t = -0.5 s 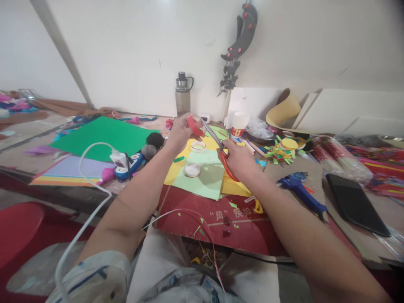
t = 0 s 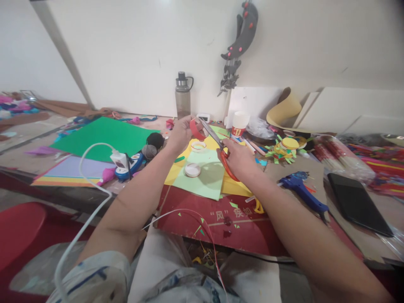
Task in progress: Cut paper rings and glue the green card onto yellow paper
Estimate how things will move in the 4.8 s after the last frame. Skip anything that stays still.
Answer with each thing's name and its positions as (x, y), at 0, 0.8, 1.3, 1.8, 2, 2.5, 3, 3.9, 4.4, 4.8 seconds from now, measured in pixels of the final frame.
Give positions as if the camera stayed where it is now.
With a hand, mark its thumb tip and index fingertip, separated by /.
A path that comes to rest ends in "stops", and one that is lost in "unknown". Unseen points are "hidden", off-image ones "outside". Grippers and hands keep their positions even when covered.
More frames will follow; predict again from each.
scissors with red and yellow handles: (221, 148) (221, 148) (222, 149) (222, 149) (222, 148) (223, 148) (223, 147) (229, 149) stops
left hand: (209, 122)/(201, 125) (207, 119)/(199, 123) (207, 117)/(199, 124) (207, 117)/(198, 125) (206, 115)/(197, 124) (209, 123)/(201, 128) (209, 126)/(202, 126) (198, 129)/(192, 126) (193, 132)/(192, 132) (194, 141)/(199, 134)
right hand: (220, 149)/(221, 146) (219, 150)/(220, 148) (220, 150)/(221, 147) (221, 150)/(222, 147) (221, 150)/(221, 146) (221, 150)/(221, 144) (222, 149)/(221, 143) (230, 152)/(233, 149) (233, 155)/(235, 149) (233, 156)/(234, 151)

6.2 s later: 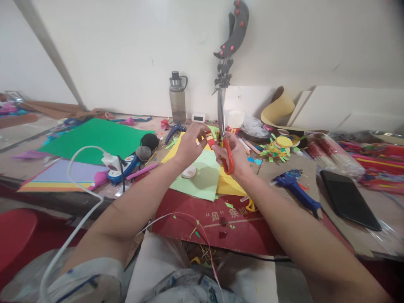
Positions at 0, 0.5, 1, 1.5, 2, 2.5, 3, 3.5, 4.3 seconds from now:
scissors with red and yellow handles: (224, 141) (235, 137) (232, 142) (230, 143) (231, 140) (226, 144) (226, 145) (215, 149) (216, 147)
red paper ring: (210, 140) (193, 129) (196, 126) (189, 134) (185, 128) (209, 143) (209, 144) (193, 128) (192, 129)
left hand: (204, 140)/(208, 134) (200, 126)/(196, 128) (195, 130)/(191, 131) (187, 135)/(187, 129) (189, 131)/(188, 129) (210, 136)/(207, 135) (220, 139)/(210, 143) (200, 118)/(192, 124) (203, 119)/(195, 127)
right hand: (210, 145)/(219, 136) (226, 130)/(232, 136) (220, 134)/(223, 141) (218, 137)/(224, 143) (219, 132)/(222, 134) (209, 144)/(219, 139) (210, 142)/(219, 141) (208, 151)/(210, 146) (212, 151)/(210, 144)

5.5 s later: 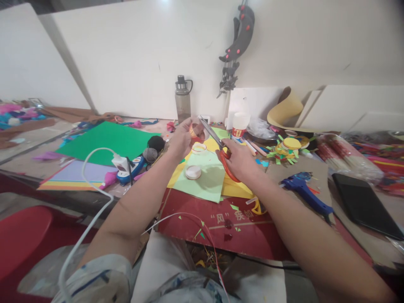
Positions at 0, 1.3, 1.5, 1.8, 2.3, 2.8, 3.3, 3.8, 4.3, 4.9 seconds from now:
left hand: (208, 124)/(200, 128) (206, 124)/(199, 127) (211, 127)/(203, 130) (212, 128)/(203, 130) (209, 128)/(201, 131) (211, 129)/(202, 130) (211, 133)/(203, 134) (211, 128)/(201, 129) (210, 130)/(202, 130) (211, 126)/(202, 129)

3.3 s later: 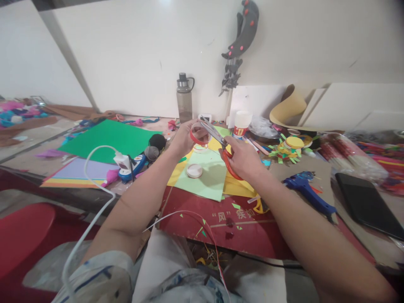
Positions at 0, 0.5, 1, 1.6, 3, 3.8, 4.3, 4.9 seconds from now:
scissors with red and yellow handles: (224, 147) (224, 146) (224, 146) (223, 146) (224, 147) (223, 147) (233, 144) (238, 145)
red paper ring: (199, 135) (200, 133) (198, 133) (200, 134) (197, 133) (195, 130) (204, 138) (221, 144)
left hand: (213, 131)/(205, 132) (213, 126)/(203, 127) (212, 128)/(204, 129) (213, 124)/(204, 127) (213, 123)/(202, 129) (207, 118)/(200, 125) (220, 133)/(210, 141) (219, 143)/(221, 138)
right hand: (222, 152)/(222, 143) (222, 150)/(223, 142) (223, 151)/(222, 144) (223, 151)/(222, 143) (224, 150)/(223, 144) (225, 150)/(223, 145) (221, 137)/(228, 144) (214, 147)/(226, 145)

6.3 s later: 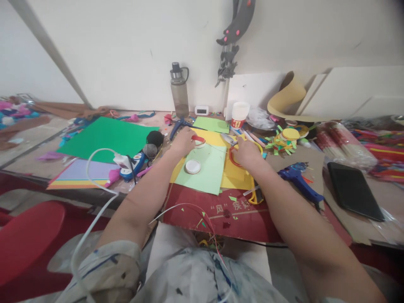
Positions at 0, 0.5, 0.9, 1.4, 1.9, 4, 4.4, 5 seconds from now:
scissors with red and yellow handles: (234, 146) (235, 162) stops
red paper ring: (198, 140) (201, 137) (199, 126) (215, 135) (217, 138) hidden hidden hidden
thin white paper ring: (198, 144) (201, 139) (200, 124) (216, 133) (212, 137) hidden hidden hidden
white round paper cup base: (193, 167) (193, 167) (196, 164) (220, 140) (220, 140) hidden hidden hidden
light green card: (204, 170) (204, 170) (204, 170) (204, 170) (204, 170) (209, 159) (211, 141) (181, 107)
notched yellow paper piece: hidden hidden hidden (183, 143) (183, 143) (183, 143) (183, 143) (193, 166)
left hand: (193, 141)/(197, 139) (200, 144)/(199, 145) (201, 131)/(200, 133) (219, 139)/(218, 142) (224, 142)/(219, 145) (202, 137)/(200, 134) (182, 112)/(177, 115) (151, 104)/(153, 110)
right hand: (234, 150)/(238, 140) (210, 156)/(206, 150) (201, 167)/(198, 168) (218, 144)/(220, 147) (220, 148)/(220, 151) (237, 137)/(234, 137) unknown

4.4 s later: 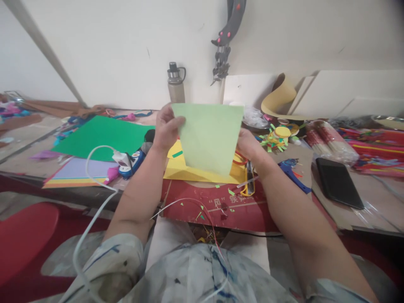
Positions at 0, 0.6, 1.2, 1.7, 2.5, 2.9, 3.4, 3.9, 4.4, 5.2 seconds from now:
light green card: (208, 137) (178, 105) (183, 111) (189, 113) (201, 116) (201, 119) (209, 132) (195, 116) (188, 111) (191, 117)
notched yellow paper piece: (179, 162) (191, 163) (187, 173) (184, 177) (187, 178) (187, 178) (187, 178) (187, 178) (186, 176) (200, 161)
left hand: (180, 110)/(176, 114) (150, 102)/(151, 109) (155, 103)/(157, 111) unknown

